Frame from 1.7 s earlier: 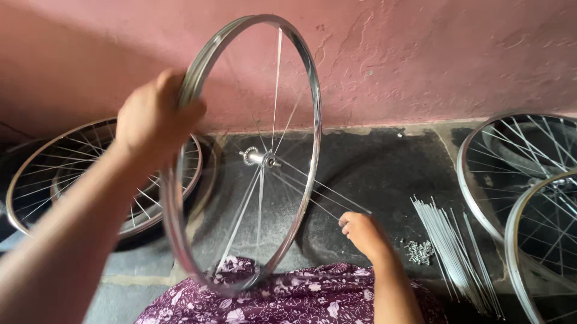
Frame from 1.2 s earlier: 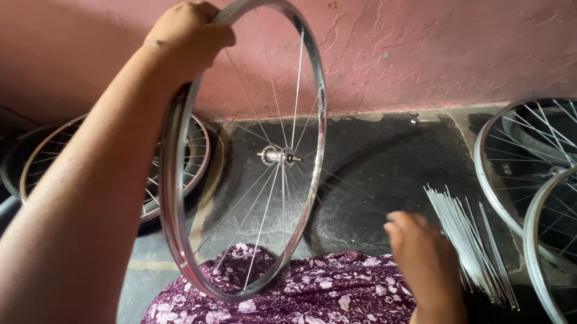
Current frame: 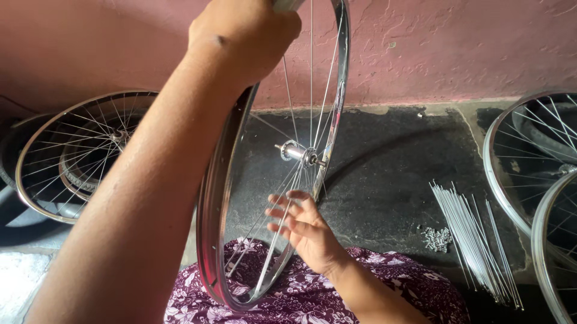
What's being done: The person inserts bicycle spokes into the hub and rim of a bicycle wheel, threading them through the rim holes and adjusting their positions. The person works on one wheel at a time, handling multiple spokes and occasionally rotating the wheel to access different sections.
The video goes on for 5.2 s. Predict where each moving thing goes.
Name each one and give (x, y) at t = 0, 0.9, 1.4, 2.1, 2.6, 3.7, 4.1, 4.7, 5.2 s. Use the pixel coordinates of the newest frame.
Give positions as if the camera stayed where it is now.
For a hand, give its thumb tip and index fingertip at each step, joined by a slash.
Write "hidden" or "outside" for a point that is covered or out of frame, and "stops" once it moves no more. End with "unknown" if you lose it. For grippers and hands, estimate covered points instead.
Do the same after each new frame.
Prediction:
partly laced silver bicycle wheel: (290, 151) (296, 155) (293, 155) (277, 150) (281, 146) (296, 143) (290, 147) (284, 154) (288, 148)
left hand: (288, 21)/(275, 10) (281, 33)/(270, 24) (249, 33)/(266, 26) (251, 30)/(243, 11) (258, 29)/(253, 4) (302, 37)/(304, 16) (283, 54)/(280, 28) (241, 108)/(230, 70) (231, 212)/(204, 158)
right hand: (289, 221)/(289, 197) (458, 169)/(473, 163) (468, 164)/(471, 166) (287, 197)/(284, 183) (292, 199)/(284, 186) (329, 94)/(325, 83) (307, 103)/(307, 85) (306, 114)/(303, 112) (293, 142)/(291, 136)

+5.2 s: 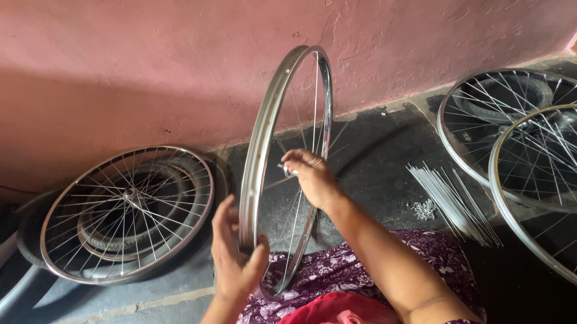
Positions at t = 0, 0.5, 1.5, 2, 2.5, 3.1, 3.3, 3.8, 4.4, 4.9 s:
partly laced silver bicycle wheel: (287, 169) (285, 180) (272, 176) (279, 171) (300, 162) (316, 171) (317, 169) (319, 176) (321, 174) (316, 175)
small silver spoke nipple: hidden hidden hidden hidden (366, 207) hidden hidden hidden (423, 228) (359, 185)
left hand: (260, 232)/(228, 193) (246, 230)/(246, 167) (228, 278)/(227, 219) (235, 274)/(238, 223) (310, 210)/(302, 168) (331, 209)/(339, 185) (339, 192)/(349, 186) (349, 200)/(356, 203) (349, 185)/(356, 183) (343, 184)/(349, 181)
right hand: (289, 163)/(286, 159) (265, 187)/(263, 188) (416, 198)/(417, 201) (425, 200)/(428, 203) (372, 206)/(368, 204) (359, 294)/(355, 293) (358, 304)/(354, 300) (369, 315)/(367, 312) (427, 231)/(424, 226) (368, 184)/(369, 177)

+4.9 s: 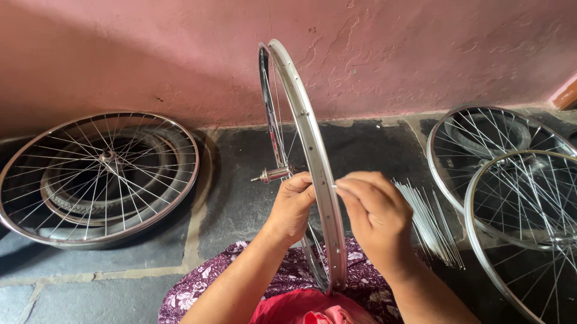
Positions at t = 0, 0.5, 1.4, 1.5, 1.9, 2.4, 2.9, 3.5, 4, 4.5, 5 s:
right hand: (342, 188)/(344, 181) (339, 185)/(335, 172) (332, 188)/(328, 175) (330, 187)/(329, 173) (332, 201)/(330, 181) (332, 210)/(330, 181) (328, 265)/(355, 232) (321, 274)/(345, 244) stops

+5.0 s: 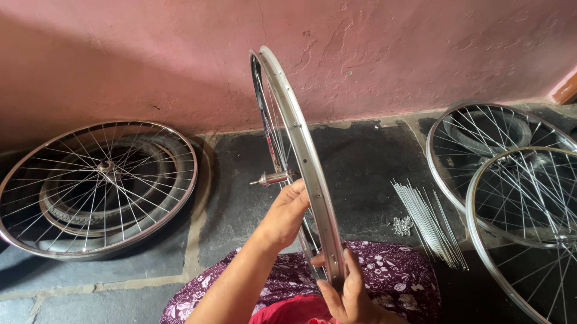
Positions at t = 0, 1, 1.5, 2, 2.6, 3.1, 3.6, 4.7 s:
partly laced silver bicycle wheel: (293, 175) (293, 174) (295, 175) (296, 174) (299, 173) (297, 171) (291, 166) (267, 158)
left hand: (313, 189)/(323, 196) (315, 192)/(324, 195) (322, 196)/(327, 190) (320, 189)/(327, 184) (322, 186)/(332, 176) (310, 179)/(320, 173) (296, 86)/(282, 42) (231, 96)/(235, 56)
right hand: (322, 282)/(346, 250) (323, 282)/(348, 250) (339, 256)/(356, 228) (331, 199)/(326, 184) (331, 193)/(327, 186) (310, 266)/(348, 223) (376, 212)/(388, 179) (290, 218)/(282, 201)

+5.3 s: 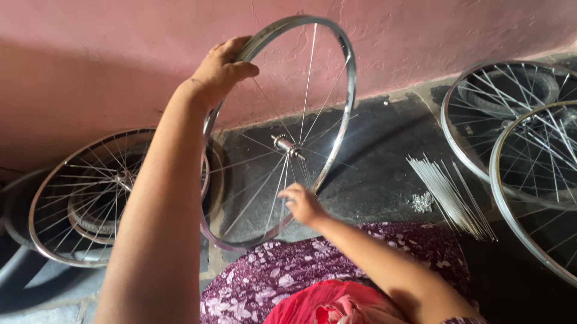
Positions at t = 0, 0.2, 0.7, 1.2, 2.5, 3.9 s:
partly laced silver bicycle wheel: (283, 144) (281, 146) (280, 151) (285, 154) (287, 169) (293, 159)
left hand: (255, 72)/(251, 39) (253, 69)/(246, 44) (254, 85)/(243, 57) (270, 99)/(257, 65) (249, 252)/(256, 204) (251, 261)/(259, 207)
right hand: (284, 199)/(274, 189) (270, 180)/(270, 176) (285, 144)/(274, 125) (285, 135)/(292, 138) (325, 188)/(322, 181) (408, 204)/(407, 203)

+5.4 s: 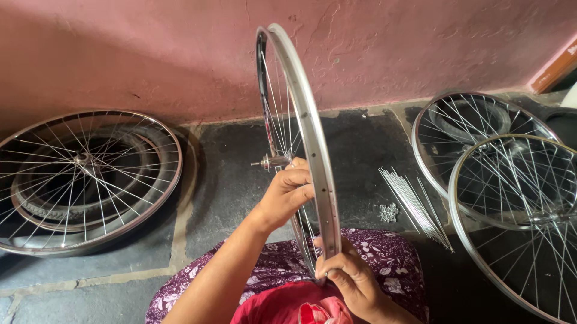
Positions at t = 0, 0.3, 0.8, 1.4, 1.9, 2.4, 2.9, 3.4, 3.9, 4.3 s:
small silver spoke nipple: (325, 274) (327, 281) (350, 204) (329, 182) hidden hidden hidden hidden hidden hidden
right hand: (330, 271)/(323, 274) (335, 276)/(327, 279) (361, 209)/(358, 196) (336, 194)/(333, 182) (330, 193)/(327, 181) (327, 199)/(324, 186) (333, 203)/(328, 185) (333, 202)/(338, 182) (333, 243)/(355, 229) (334, 251)/(352, 236)

